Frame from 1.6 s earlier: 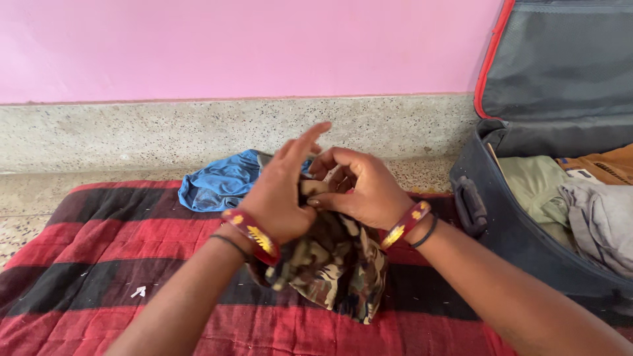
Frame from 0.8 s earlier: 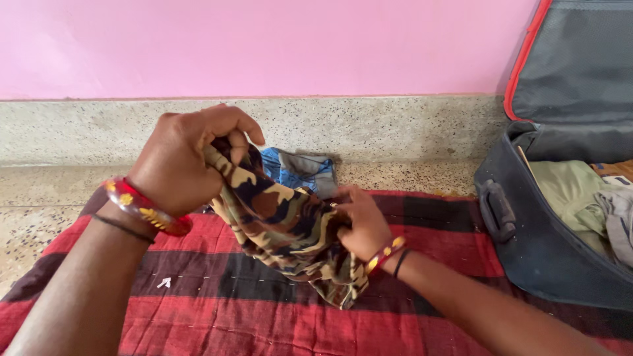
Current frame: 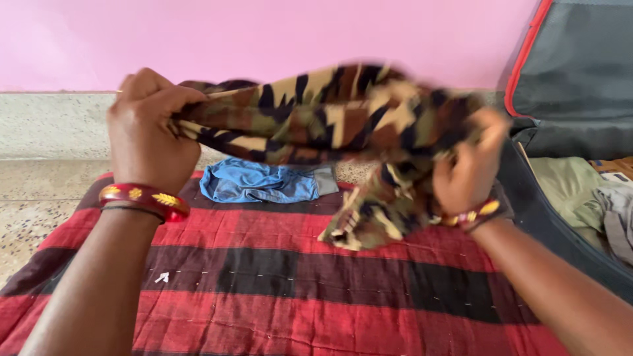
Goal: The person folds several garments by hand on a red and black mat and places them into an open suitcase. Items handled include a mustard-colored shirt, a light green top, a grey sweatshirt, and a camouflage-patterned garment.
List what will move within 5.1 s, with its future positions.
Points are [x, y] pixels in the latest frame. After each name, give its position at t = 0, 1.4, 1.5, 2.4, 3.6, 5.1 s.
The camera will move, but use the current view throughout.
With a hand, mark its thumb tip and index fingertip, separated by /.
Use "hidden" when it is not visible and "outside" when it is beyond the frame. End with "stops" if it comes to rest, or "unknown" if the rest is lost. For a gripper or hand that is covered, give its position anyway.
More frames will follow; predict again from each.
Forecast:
camouflage-patterned garment: [331, 124] [296, 232] [296, 233] [273, 225] [281, 235] [286, 222]
left hand: [184, 117]/[198, 100] [195, 137]/[208, 135] [193, 136]/[205, 129] [147, 134]/[159, 139] [229, 171]/[244, 160] [208, 165]/[216, 158]
right hand: [445, 160]/[458, 164] [358, 239]/[358, 227] [361, 240]/[351, 230] [358, 237]/[370, 243] [325, 232]/[343, 235] [382, 204]/[377, 200]

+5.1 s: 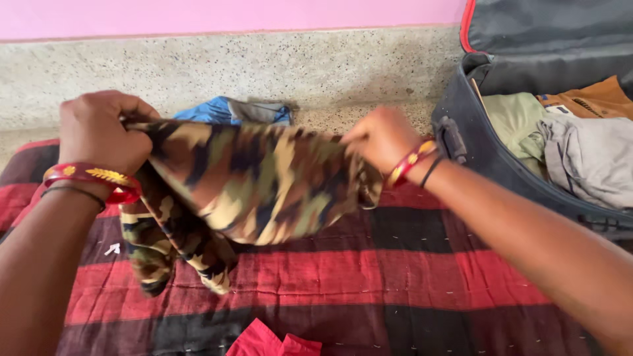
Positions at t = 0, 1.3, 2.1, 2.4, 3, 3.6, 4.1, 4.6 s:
camouflage-patterned garment: [242, 183] [204, 187] [278, 223] [260, 215] [250, 209] [254, 204] stops
left hand: [148, 125]/[155, 116] [47, 74]/[67, 68] [191, 204]/[199, 196] [177, 182]/[192, 176] [165, 180]/[181, 174] [161, 171]/[177, 165] [155, 161]/[164, 156] [151, 160]/[159, 155]
right hand: [342, 157]/[337, 154] [329, 230]/[324, 215] [363, 230]/[350, 222] [354, 252]/[332, 224] [326, 194]/[324, 191] [388, 170]/[375, 162] [398, 207]/[395, 205] [333, 233]/[321, 213]

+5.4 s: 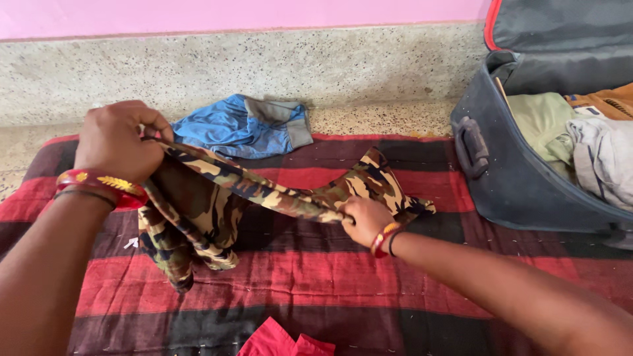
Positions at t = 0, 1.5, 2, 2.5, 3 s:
camouflage-patterned garment: [265, 195] [280, 184] [342, 191] [328, 214] [320, 201]
left hand: [156, 140]/[167, 136] [261, 147]/[263, 130] [289, 261]/[290, 233] [235, 241]/[245, 211] [187, 182]/[181, 176]
right hand: [342, 219]/[339, 213] [377, 170]/[373, 159] [558, 116]/[537, 101] [525, 180]/[503, 171] [502, 177]/[483, 173]

